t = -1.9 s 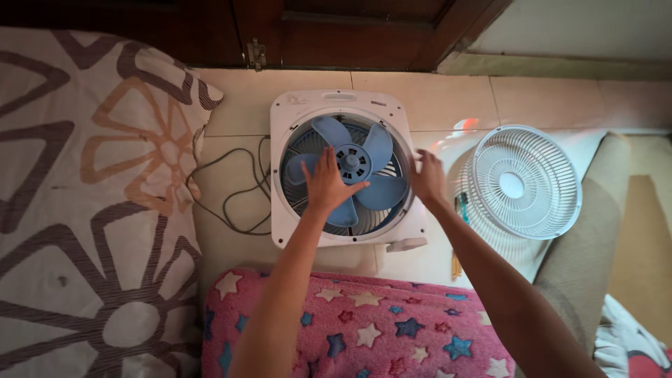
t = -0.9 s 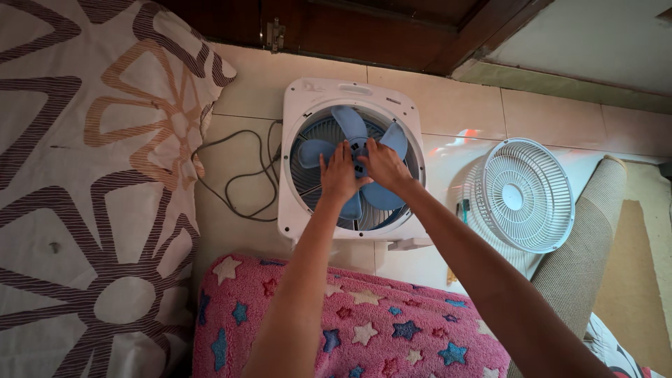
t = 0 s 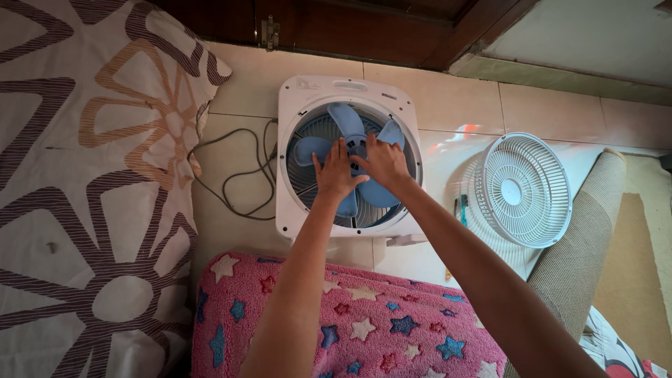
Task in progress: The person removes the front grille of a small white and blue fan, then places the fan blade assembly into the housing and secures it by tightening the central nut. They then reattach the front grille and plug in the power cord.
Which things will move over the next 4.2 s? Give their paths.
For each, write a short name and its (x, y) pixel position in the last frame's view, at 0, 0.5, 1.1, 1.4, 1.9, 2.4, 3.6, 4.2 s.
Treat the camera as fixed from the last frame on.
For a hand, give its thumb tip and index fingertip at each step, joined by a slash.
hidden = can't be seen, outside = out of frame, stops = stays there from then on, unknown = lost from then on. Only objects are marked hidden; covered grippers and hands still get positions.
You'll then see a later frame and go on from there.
right hand: (352, 157)/(371, 144) (355, 158)/(367, 139) (357, 156)/(374, 143) (362, 159)/(362, 139) (363, 156)/(362, 138) (366, 152)/(367, 136) (370, 157)/(363, 137) (372, 158)/(368, 134)

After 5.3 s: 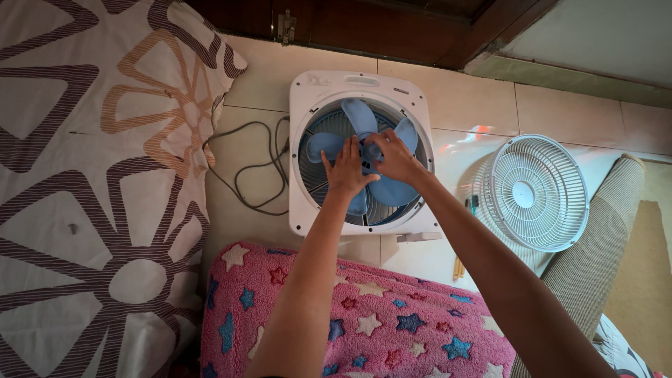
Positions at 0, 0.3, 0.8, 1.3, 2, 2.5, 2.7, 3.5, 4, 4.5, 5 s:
right hand: (372, 162)/(366, 137) (369, 154)/(373, 140) (366, 152)/(376, 139) (368, 151)/(378, 138) (377, 160)/(368, 141) (370, 154)/(375, 132) (368, 154)/(376, 138) (368, 154)/(380, 135) (370, 152)/(381, 132) (370, 152)/(381, 136) (369, 153)/(381, 139)

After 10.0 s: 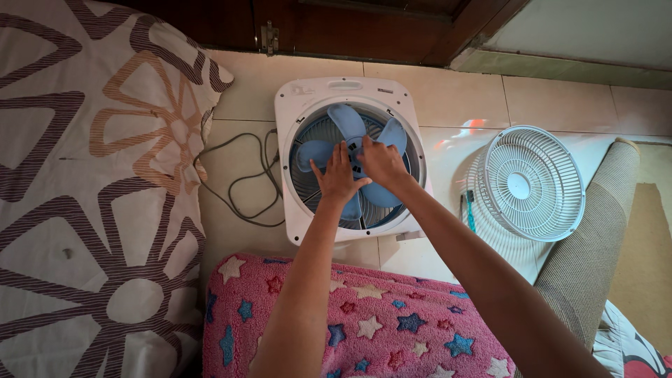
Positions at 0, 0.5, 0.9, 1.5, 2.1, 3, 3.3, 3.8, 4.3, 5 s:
right hand: (357, 155)/(365, 143) (358, 157)/(363, 144) (359, 157)/(369, 143) (357, 158)/(365, 145) (363, 162)/(362, 143) (361, 157)/(374, 143) (367, 166)/(364, 140) (370, 167)/(364, 143) (367, 165)/(362, 143) (363, 157)/(376, 141)

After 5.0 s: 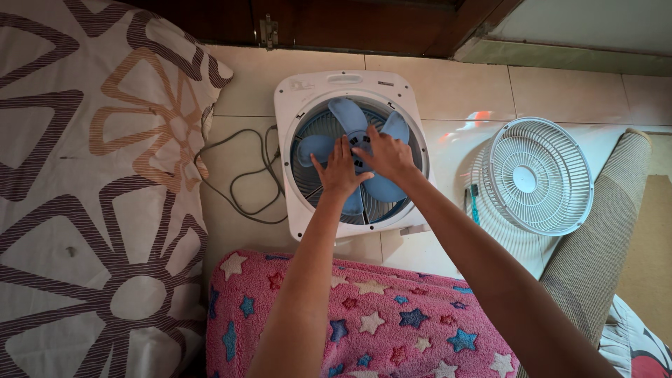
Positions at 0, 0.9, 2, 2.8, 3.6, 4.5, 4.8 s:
right hand: (358, 152)/(372, 136) (361, 164)/(361, 139) (363, 160)/(362, 134) (358, 154)/(364, 135) (366, 159)/(357, 135) (364, 157)/(363, 138) (362, 156)/(370, 132)

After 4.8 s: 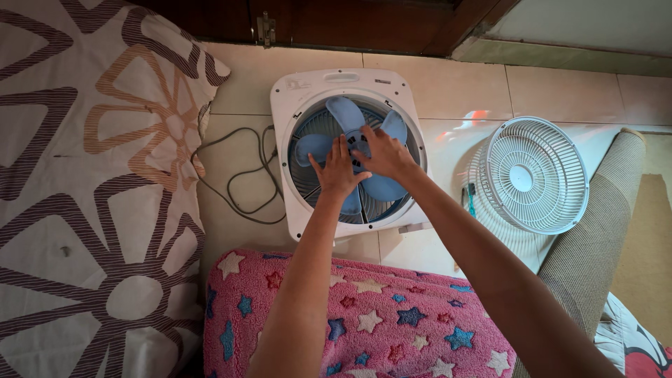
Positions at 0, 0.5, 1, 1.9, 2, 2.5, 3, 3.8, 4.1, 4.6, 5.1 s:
right hand: (358, 154)/(366, 130) (360, 158)/(361, 131) (365, 160)/(355, 138) (353, 150)/(361, 136) (358, 155)/(350, 133) (356, 154)/(354, 133) (356, 148)/(359, 135) (359, 153)/(362, 127) (359, 155)/(355, 132) (357, 151)/(364, 137) (358, 152)/(364, 138)

